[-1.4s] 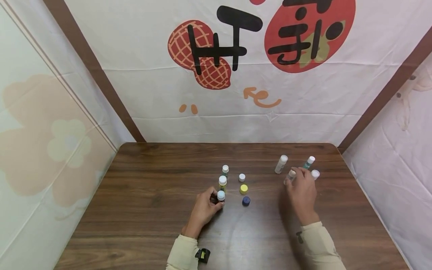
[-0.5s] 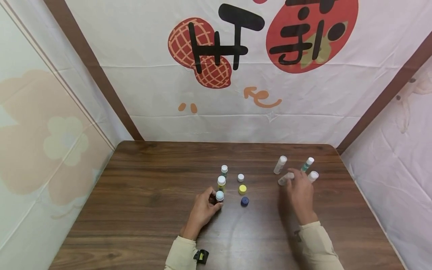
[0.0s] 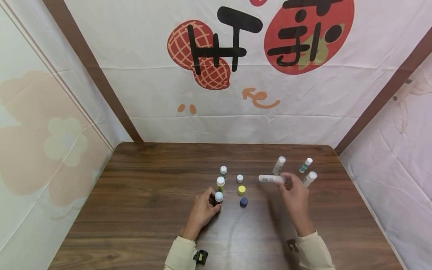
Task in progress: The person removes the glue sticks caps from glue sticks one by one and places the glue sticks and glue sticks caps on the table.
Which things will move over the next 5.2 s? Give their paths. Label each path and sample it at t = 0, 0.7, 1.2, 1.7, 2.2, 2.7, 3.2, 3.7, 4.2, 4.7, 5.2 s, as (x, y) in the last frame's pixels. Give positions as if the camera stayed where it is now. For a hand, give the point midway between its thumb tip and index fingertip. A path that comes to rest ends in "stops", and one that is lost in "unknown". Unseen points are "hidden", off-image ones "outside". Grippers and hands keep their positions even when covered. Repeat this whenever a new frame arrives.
white glue stick: (270, 179) (257, 181) (246, 181) (239, 188) (236, 188) (227, 194) (215, 202) (207, 214) (214, 215) stops
clear glue stick cap: (281, 180) (270, 184) (260, 185) (251, 189) (248, 187) (253, 187) (254, 206) (251, 211) (248, 215) stops
left hand: (210, 201) (210, 197) (215, 188) (228, 186) (226, 189) (218, 195) (206, 202) (205, 213) (207, 215) stops
right hand: (270, 179) (261, 182) (252, 183) (243, 187) (240, 185) (244, 185) (244, 204) (241, 211) (239, 214) stops

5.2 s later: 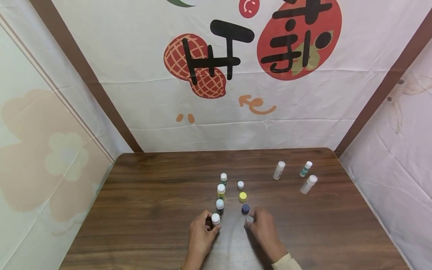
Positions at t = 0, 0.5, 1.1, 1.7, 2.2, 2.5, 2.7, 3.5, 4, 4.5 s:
white glue stick: (308, 184) (308, 184) (308, 184) (307, 185) (306, 185) (305, 184) (301, 184) (270, 182) (258, 184) (249, 184)
clear glue stick cap: (313, 179) (313, 179) (313, 179) (312, 179) (311, 179) (311, 179) (308, 178) (282, 178) (271, 179) (261, 179)
left hand: (208, 223) (208, 223) (208, 222) (207, 223) (207, 223) (207, 223) (207, 223) (207, 222) (199, 213) (208, 202)
right hand: (240, 222) (243, 215) (302, 186) (305, 178) (301, 178) (301, 178) (298, 177) (272, 176) (259, 179) (249, 179)

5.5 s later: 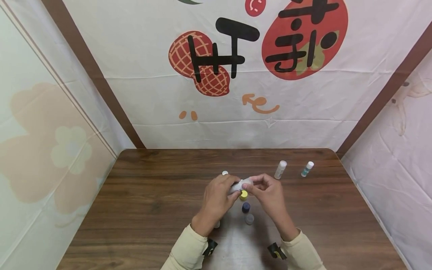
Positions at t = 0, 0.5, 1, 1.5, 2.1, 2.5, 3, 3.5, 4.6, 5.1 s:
white glue stick: (239, 186) (234, 187) (213, 185) (208, 186) stops
clear glue stick cap: (248, 181) (248, 182) (251, 187) (257, 187) (255, 192) stops
left hand: (231, 186) (225, 188) (206, 185) (202, 186) (202, 187) stops
right hand: (237, 182) (238, 181) (241, 186) (246, 187) (245, 192) (245, 193) (245, 194) (244, 193) (280, 167) (272, 164)

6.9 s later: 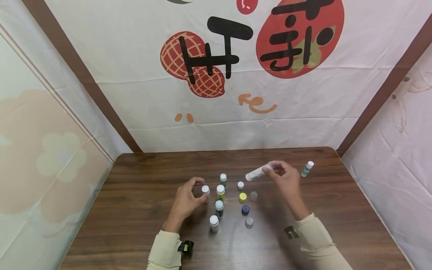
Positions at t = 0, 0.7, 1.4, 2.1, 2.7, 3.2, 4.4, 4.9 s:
white glue stick: (258, 173) (240, 179) (235, 184) (230, 183) (222, 185) (212, 188) (202, 194) (201, 196)
clear glue stick cap: (268, 167) (251, 174) (245, 178) (247, 175) (258, 180) (262, 189) (258, 206) (256, 207)
left hand: (198, 188) (217, 183) (229, 185) (225, 185) (217, 187) (207, 190) (197, 195) (196, 197)
right hand: (258, 166) (241, 173) (232, 178) (236, 173) (247, 179) (251, 188) (248, 205) (247, 208)

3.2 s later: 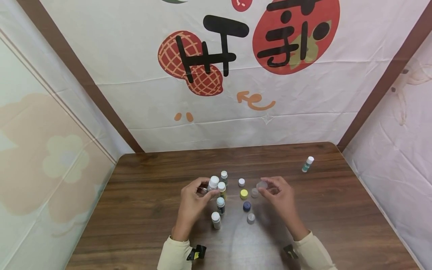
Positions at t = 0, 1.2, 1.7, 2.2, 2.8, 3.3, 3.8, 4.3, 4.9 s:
white glue stick: (213, 185) (202, 191) (200, 192) (204, 199) (206, 202) (205, 202) (200, 204) stops
clear glue stick cap: (262, 185) (258, 202) stops
teal glue stick: (307, 165) (307, 165) (307, 165) (307, 165) (307, 165) (307, 165) (307, 165) (300, 166) (292, 167)
white glue stick cap: (310, 160) (310, 160) (310, 160) (310, 160) (310, 160) (310, 160) (310, 160) (305, 161) (299, 162)
left hand: (207, 187) (198, 192) (197, 195) (199, 200) (200, 203) (199, 203) (199, 204) (199, 204) (195, 204)
right hand: (251, 184) (249, 202) (248, 205) (248, 205) (248, 205) (253, 196) (295, 160) (298, 159) (289, 161)

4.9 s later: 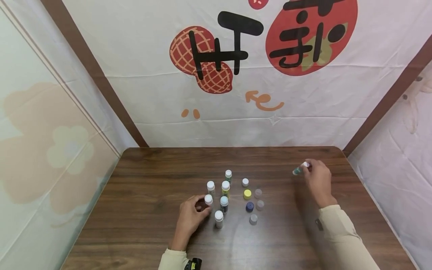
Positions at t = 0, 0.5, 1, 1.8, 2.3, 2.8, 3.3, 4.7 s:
teal glue stick: (299, 170) (287, 171) (270, 176) (249, 188) (242, 189) (231, 184) (215, 185) (202, 211)
white glue stick cap: (306, 165) (296, 167) (281, 172) (259, 185) (254, 184) (258, 180) (263, 188) (265, 216)
left hand: (199, 202) (194, 197) (208, 187) (240, 188) (238, 189) (226, 185) (209, 183) (196, 211)
right hand: (296, 163) (285, 166) (271, 170) (251, 182) (244, 185) (248, 181) (252, 187) (255, 216)

